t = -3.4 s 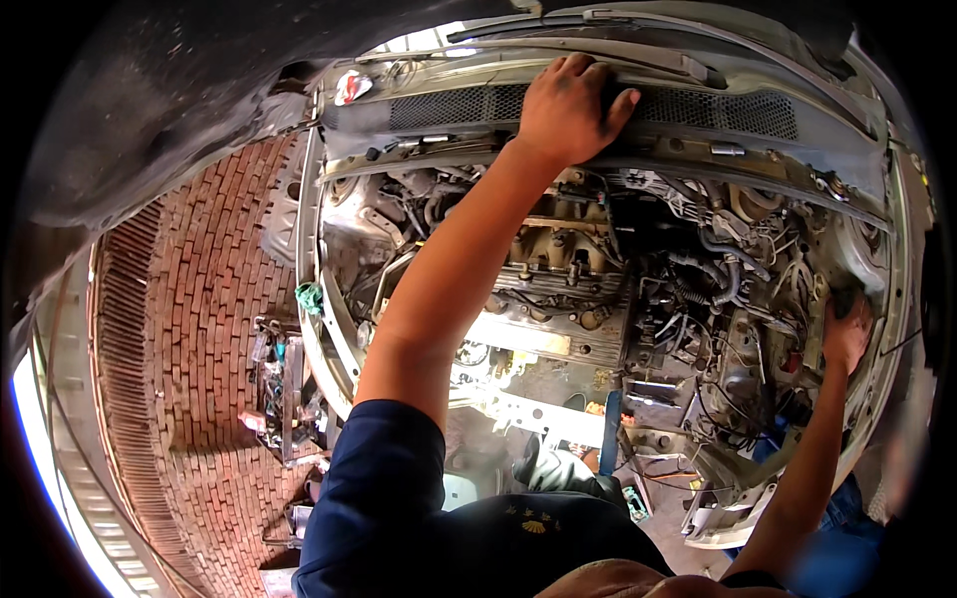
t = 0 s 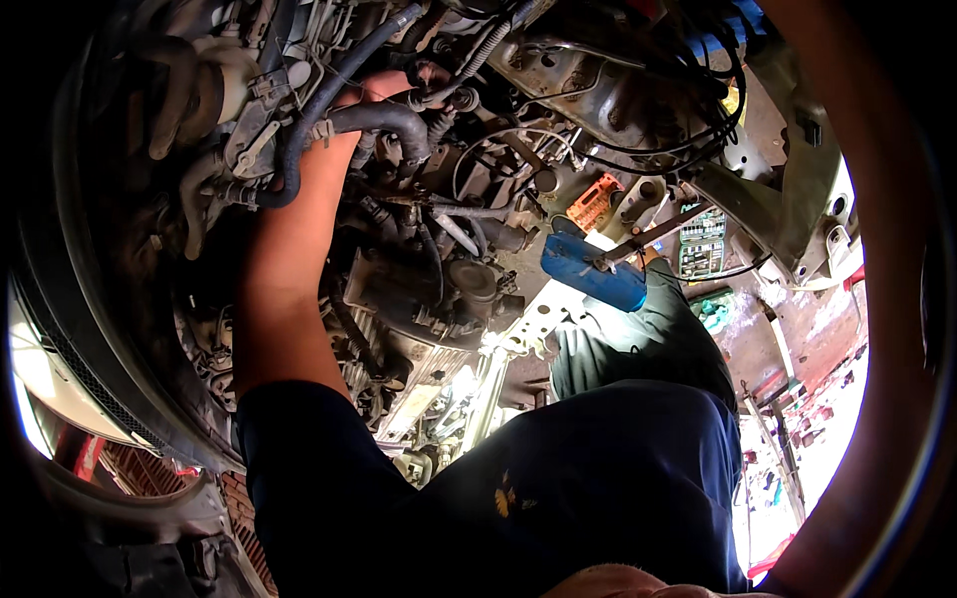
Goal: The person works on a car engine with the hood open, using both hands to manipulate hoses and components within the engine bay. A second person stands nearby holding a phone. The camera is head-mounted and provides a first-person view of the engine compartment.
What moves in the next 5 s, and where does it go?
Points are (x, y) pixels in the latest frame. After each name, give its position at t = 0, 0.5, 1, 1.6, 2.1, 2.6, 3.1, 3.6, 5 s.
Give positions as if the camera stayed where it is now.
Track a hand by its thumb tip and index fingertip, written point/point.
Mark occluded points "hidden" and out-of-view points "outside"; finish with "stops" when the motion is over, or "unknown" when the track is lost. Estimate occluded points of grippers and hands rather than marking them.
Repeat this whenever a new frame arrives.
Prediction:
left hand: (420, 113)/(452, 85) (423, 112)/(451, 85) (434, 100)/(455, 78) (432, 75)/(445, 58) (355, 120)/(356, 113) (308, 431)/(291, 419) (359, 412)/(331, 408) (354, 398)/(348, 399) (352, 401)/(348, 395)

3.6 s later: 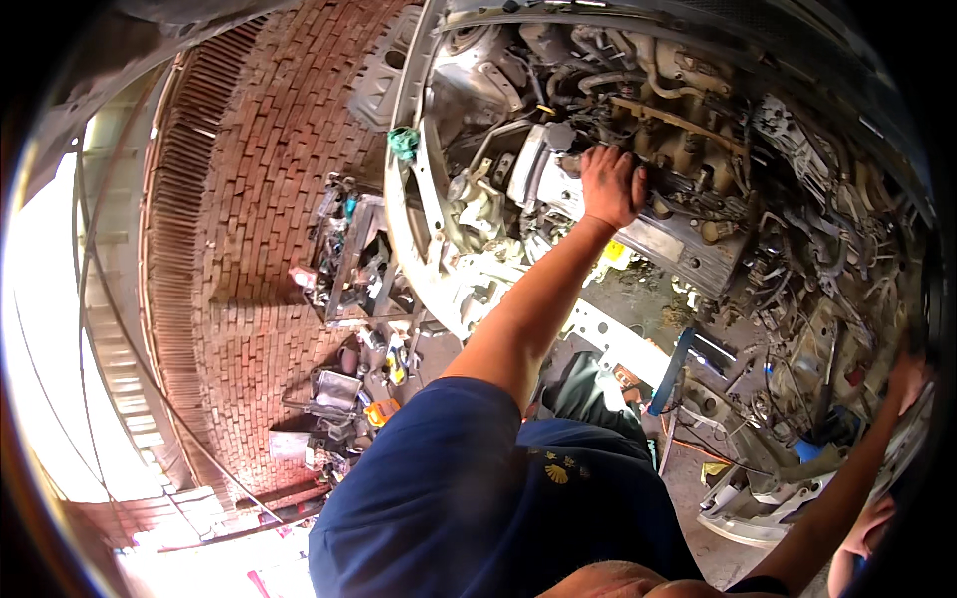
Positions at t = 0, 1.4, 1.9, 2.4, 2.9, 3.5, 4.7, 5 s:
left hand: (645, 170)/(634, 160) (636, 165)/(625, 156) (630, 159)/(617, 146) (630, 159)/(619, 145) (639, 162)/(627, 153) (629, 158)/(619, 142) (640, 166)/(629, 151) (641, 166)/(630, 156)

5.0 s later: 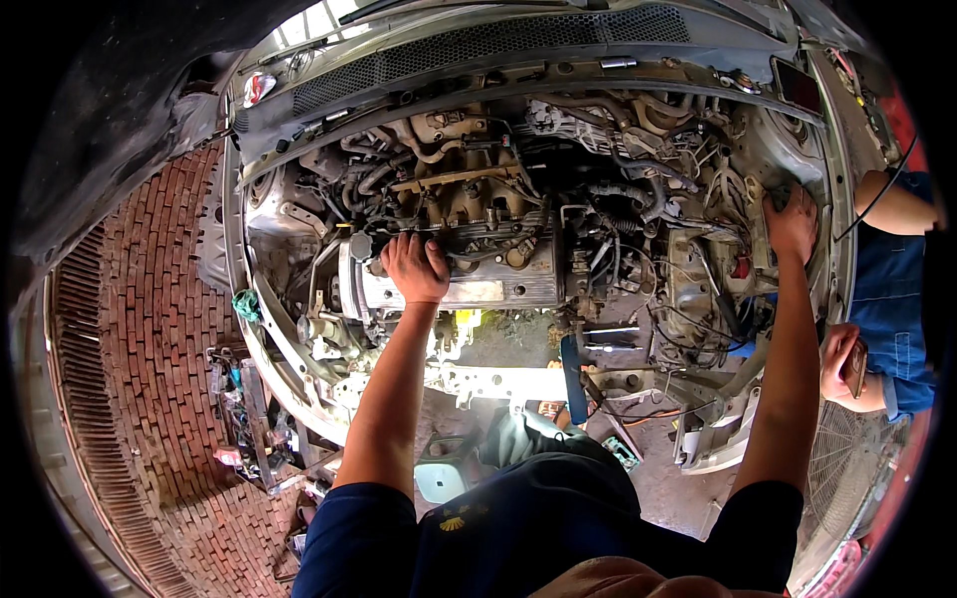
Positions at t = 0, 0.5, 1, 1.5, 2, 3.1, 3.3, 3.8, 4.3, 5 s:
left hand: (431, 242)/(421, 237) (431, 242)/(420, 239) (425, 245)/(412, 237) (421, 241)/(409, 235) (416, 239)/(402, 232) (413, 238)/(403, 232) (411, 238)/(400, 230) (409, 237)/(397, 226) (409, 241)/(396, 231) (419, 240)/(407, 231)

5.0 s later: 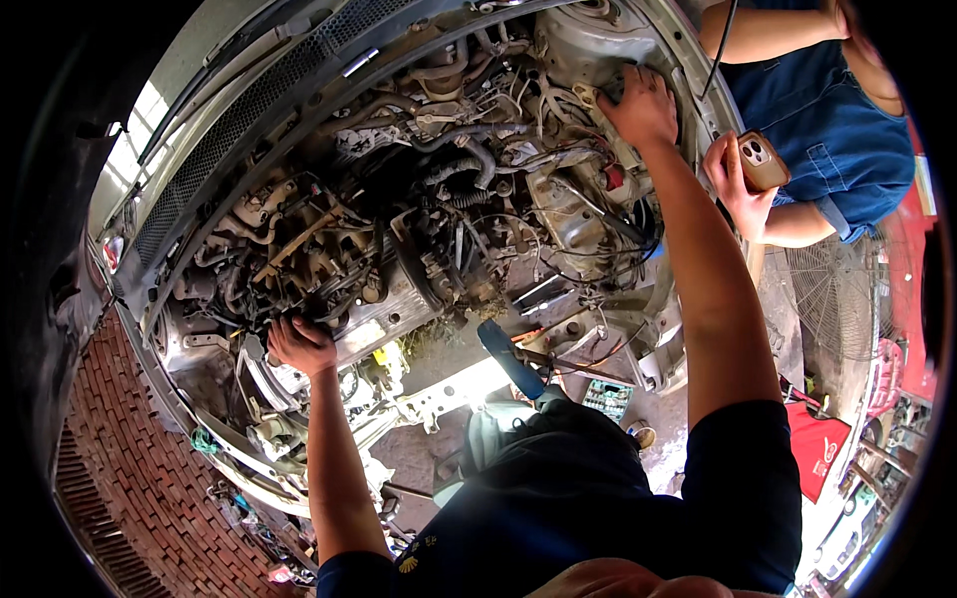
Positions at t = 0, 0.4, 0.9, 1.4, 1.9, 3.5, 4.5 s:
left hand: (295, 317)/(284, 313) (295, 317)/(283, 312) (295, 316)/(286, 311) (293, 314)/(287, 311) (302, 290)/(291, 294) (306, 318)/(301, 319) (175, 136)/(179, 142)
right hand: (602, 95)/(626, 70) (601, 96)/(626, 70) (603, 93)/(627, 68) (603, 85)/(627, 63) (287, 177)/(291, 142) (620, 258)/(628, 237) (635, 208)/(650, 200)

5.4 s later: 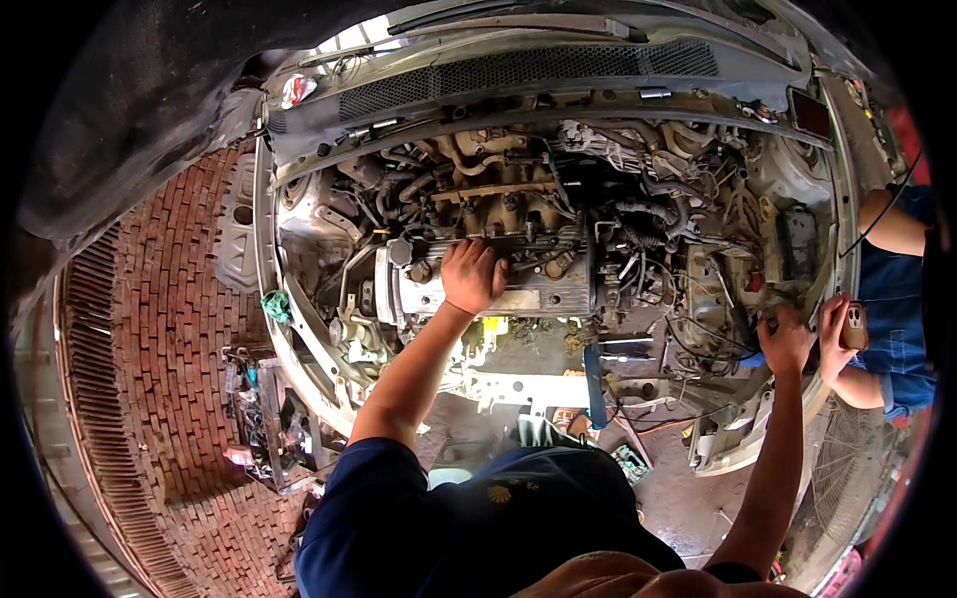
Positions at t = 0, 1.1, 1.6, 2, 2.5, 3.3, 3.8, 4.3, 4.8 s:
left hand: (502, 262)/(490, 260) (533, 100)/(512, 105) (323, 148)/(316, 162) (377, 129)/(372, 124) (384, 126)/(391, 115) (427, 57)/(420, 58) (511, 199)/(513, 190) (397, 225)/(403, 229) (405, 208)/(398, 212)

